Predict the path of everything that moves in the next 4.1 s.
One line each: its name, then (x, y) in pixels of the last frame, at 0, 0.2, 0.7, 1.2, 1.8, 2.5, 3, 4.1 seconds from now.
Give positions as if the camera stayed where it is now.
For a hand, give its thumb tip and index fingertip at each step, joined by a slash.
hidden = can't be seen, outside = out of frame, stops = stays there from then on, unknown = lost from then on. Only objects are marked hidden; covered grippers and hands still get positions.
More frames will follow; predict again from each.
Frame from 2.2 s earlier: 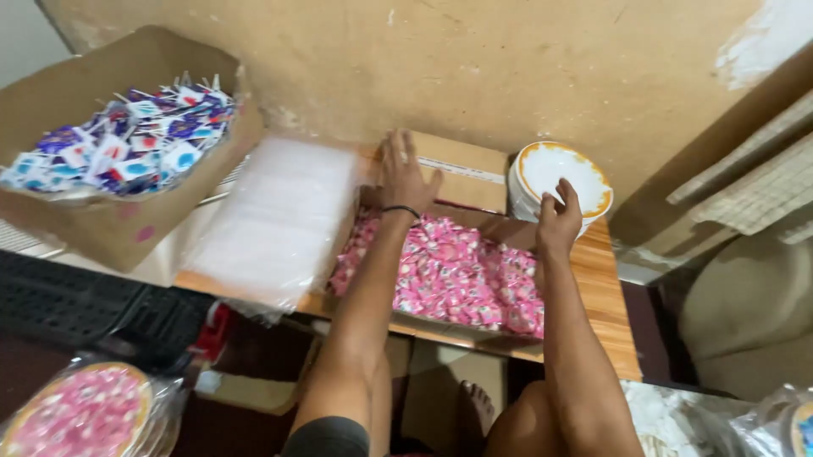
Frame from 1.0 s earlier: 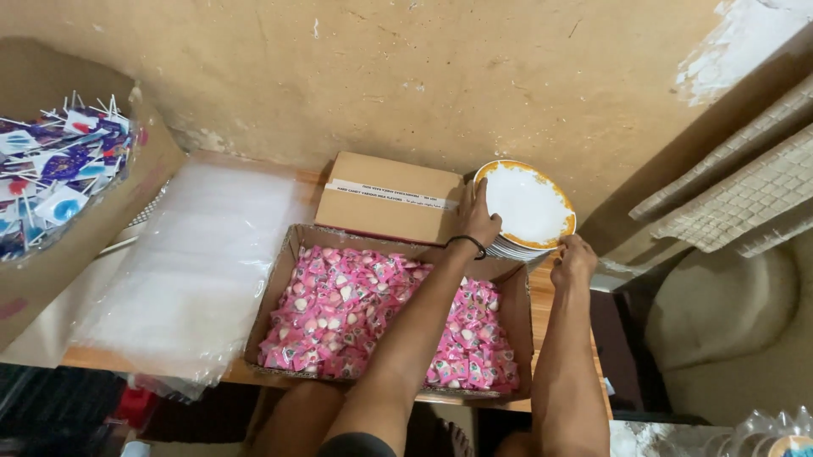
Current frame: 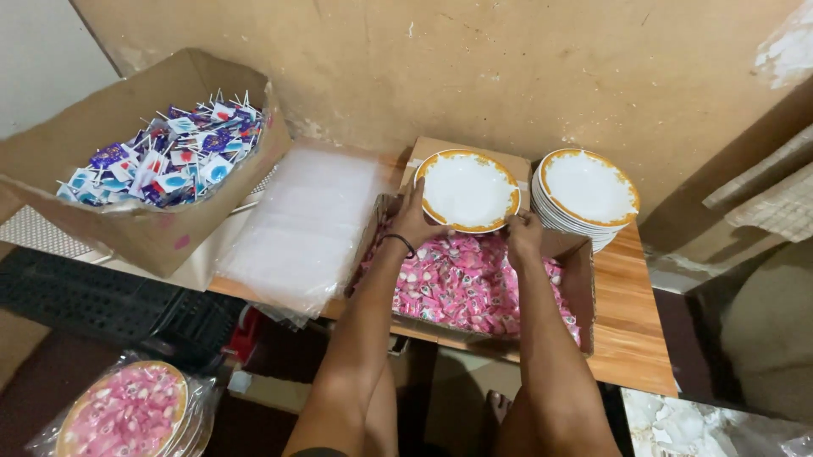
clear plastic bag: hidden hidden hidden hidden (295, 216) (292, 218) (294, 220) (274, 228)
left hand: (455, 230)/(423, 177) (452, 233)/(427, 189) (441, 232)/(421, 194) (302, 222)/(291, 209) (226, 264)/(213, 259) (219, 252)/(211, 257) (221, 247)/(223, 218) (193, 197)/(211, 199)
right hand: (510, 216)/(518, 210) (512, 219)/(517, 217) (505, 219)/(513, 217) (386, 228)/(389, 201) (308, 284)/(308, 277) (294, 261)/(297, 257) (297, 246)/(297, 247) (307, 232)/(305, 219)

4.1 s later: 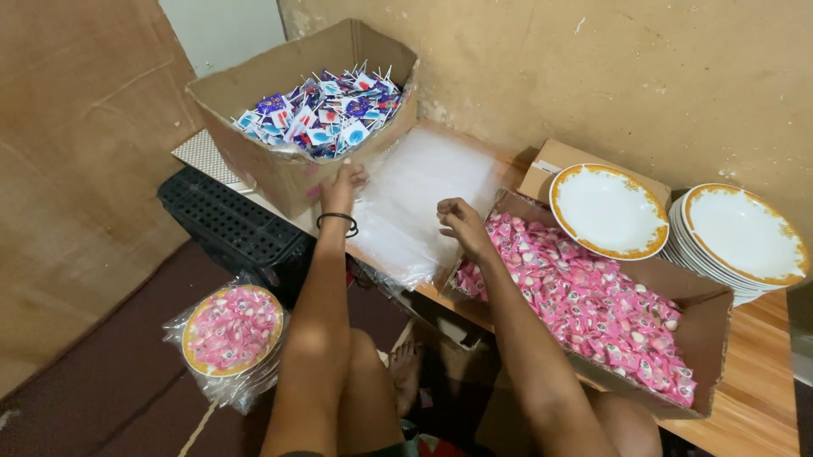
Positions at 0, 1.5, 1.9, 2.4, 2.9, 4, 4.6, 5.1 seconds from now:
clear plastic bag: (404, 206) (522, 204) (537, 194) (559, 197) (549, 211) (574, 206) (571, 200) (553, 186)
left hand: (351, 162)/(362, 167) (463, 193)/(438, 170) (499, 193)/(501, 181) (520, 196)/(524, 181) (504, 213)/(506, 201) (528, 216)/(527, 215) (520, 207)/(524, 207) (517, 191)/(520, 190)
right hand: (439, 216)/(438, 204) (626, 177)/(627, 181) (614, 236)/(639, 211) (606, 254)/(629, 225) (623, 255)/(612, 247) (636, 244)/(631, 257) (680, 253)/(671, 243) (647, 252)/(647, 251)

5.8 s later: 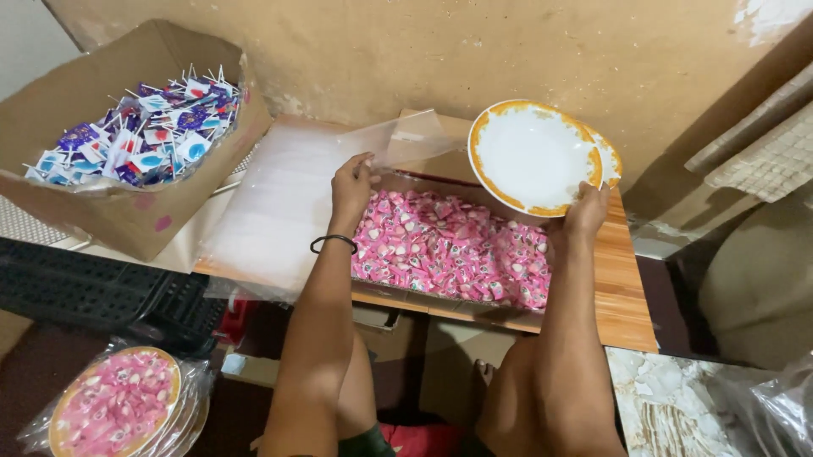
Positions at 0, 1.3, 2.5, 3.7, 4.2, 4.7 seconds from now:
white plate with orange rim: (535, 159) (441, 205) (451, 194) (460, 171) (461, 167) (471, 167)
clear plastic bag: (398, 145) (394, 147) (418, 146) (453, 128) (460, 129) (470, 126)
left hand: (367, 167)/(373, 157) (384, 171)/(392, 169) (400, 177)/(399, 151) (398, 159)/(384, 148) (409, 173)/(404, 154) (421, 174)/(412, 155)
right hand: (583, 184)/(592, 173) (499, 201)/(489, 205) (507, 204)/(486, 184) (508, 185)/(513, 168) (512, 184)/(506, 188) (503, 186)/(510, 189)

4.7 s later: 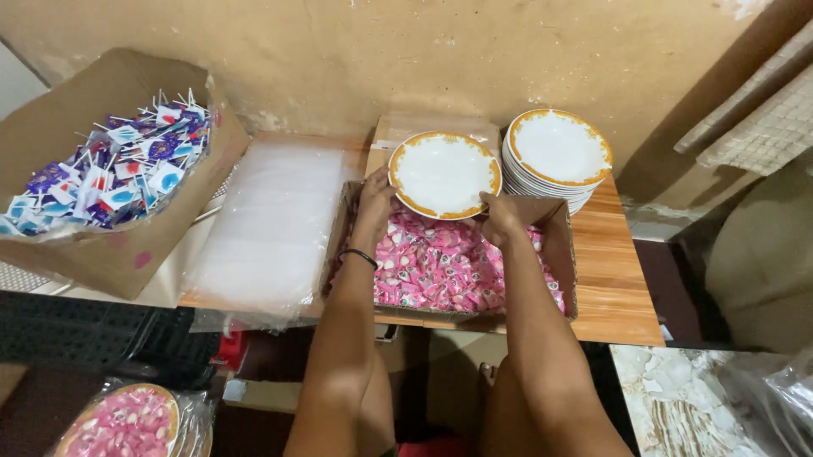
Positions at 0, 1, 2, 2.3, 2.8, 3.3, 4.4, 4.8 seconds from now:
small bunch of pink wrapped candies: hidden hidden hidden (466, 235) (450, 207) (429, 161) stops
small bunch of pink wrapped candies: hidden hidden hidden hidden hidden hidden (424, 194) (443, 183)
left hand: (395, 187)/(384, 168) (391, 208)/(390, 210) (408, 234)/(404, 223) (400, 231)/(395, 223) (396, 237)/(390, 229) (384, 234)/(381, 228) (421, 200)/(422, 177) (464, 209)/(454, 197)
right hand: (480, 190)/(489, 192) (493, 206)/(484, 213) (463, 240)/(457, 236) (466, 238)/(459, 231) (455, 197)/(450, 191) (437, 203)/(434, 195) (471, 200)/(469, 193) (482, 202)/(474, 193)

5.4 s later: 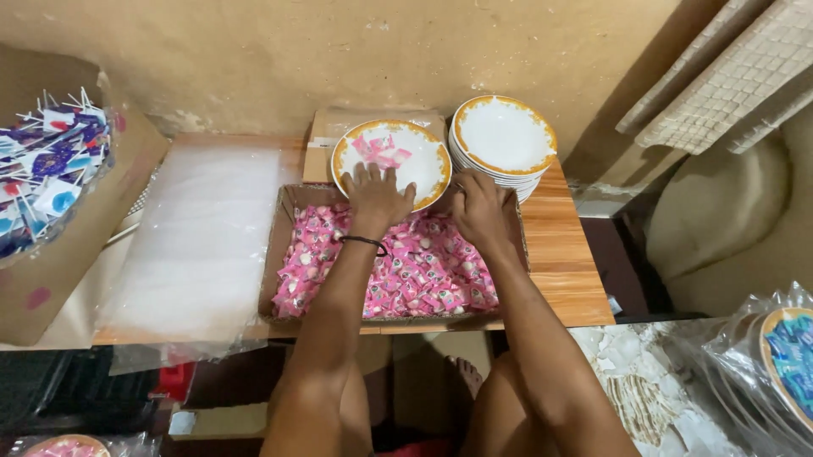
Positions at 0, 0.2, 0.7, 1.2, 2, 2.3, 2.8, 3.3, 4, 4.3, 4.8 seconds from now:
small bunch of pink wrapped candies: hidden hidden hidden hidden hidden hidden (398, 256) (406, 207) (365, 227) (351, 221) (327, 211)
left hand: (410, 182)/(389, 171) (401, 178)/(378, 166) (336, 237)/(322, 241) (356, 247)/(364, 243) (329, 231)/(331, 219) (322, 231)/(329, 216) (315, 236)/(320, 233) (306, 241)/(309, 245) stops
right hand: (459, 195)/(452, 182) (469, 201)/(461, 191) (431, 277)/(434, 245) (413, 252)/(406, 238) (415, 252)/(411, 247) (410, 263)/(408, 259) (403, 274)/(400, 266) (409, 211)/(409, 201) (374, 237)/(369, 231) (349, 263)/(349, 254) (342, 236)/(339, 224)

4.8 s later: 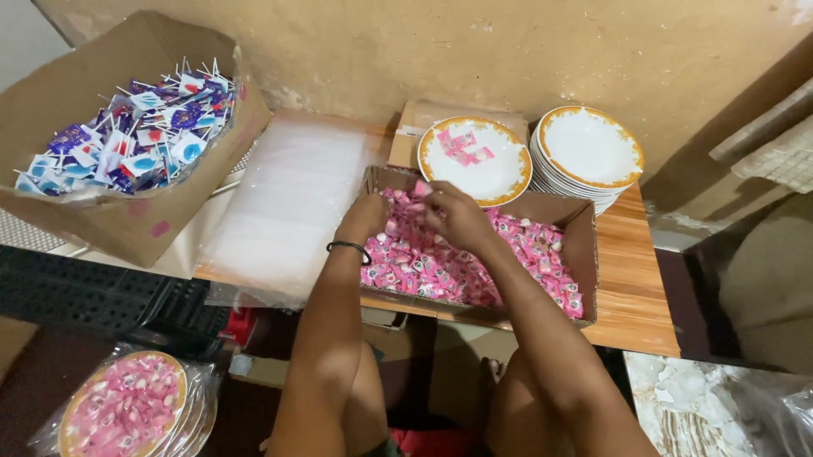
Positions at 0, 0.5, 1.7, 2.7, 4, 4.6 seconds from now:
small bunch of pink wrapped candies: (423, 190) (458, 176) (495, 154) stops
left hand: (384, 215)/(387, 219) (385, 194)/(389, 191) (459, 185)/(464, 179) (406, 181)/(402, 171) (426, 226)/(430, 219) (413, 219)/(418, 214)
right hand: (426, 217)/(425, 205) (470, 191)/(463, 183) (493, 175)/(481, 172) (541, 185)/(542, 191) (491, 227)/(494, 231) (488, 234)/(488, 231)

